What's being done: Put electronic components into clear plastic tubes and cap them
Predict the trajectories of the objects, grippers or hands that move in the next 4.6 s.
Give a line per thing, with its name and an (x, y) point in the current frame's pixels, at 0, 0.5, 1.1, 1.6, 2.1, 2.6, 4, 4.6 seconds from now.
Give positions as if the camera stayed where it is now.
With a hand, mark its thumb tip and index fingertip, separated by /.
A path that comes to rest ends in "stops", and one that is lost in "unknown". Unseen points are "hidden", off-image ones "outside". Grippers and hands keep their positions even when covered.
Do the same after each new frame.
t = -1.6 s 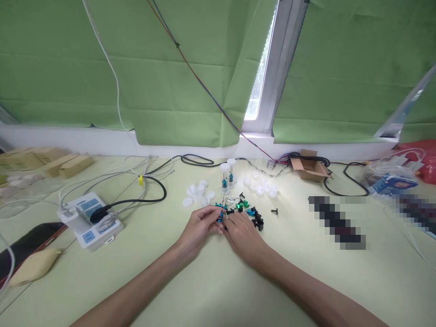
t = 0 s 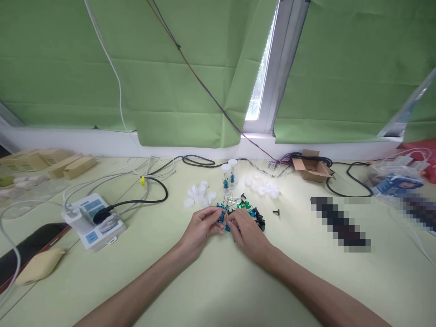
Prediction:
right hand: (230, 221)/(229, 229) (236, 219)/(234, 224) (238, 218)/(237, 224) (238, 220)/(238, 226) (234, 227)/(236, 236) (237, 221)/(237, 231) (236, 215)/(239, 221) (236, 216)/(231, 218)

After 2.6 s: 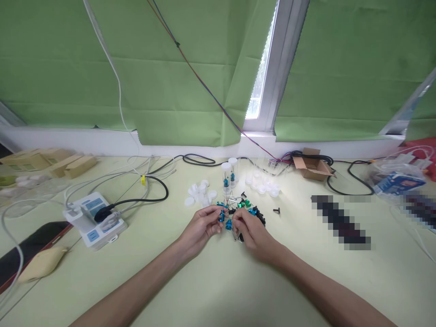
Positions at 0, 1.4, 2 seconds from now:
right hand: (237, 220)/(237, 229) (237, 214)/(239, 220) (236, 214)/(231, 216)

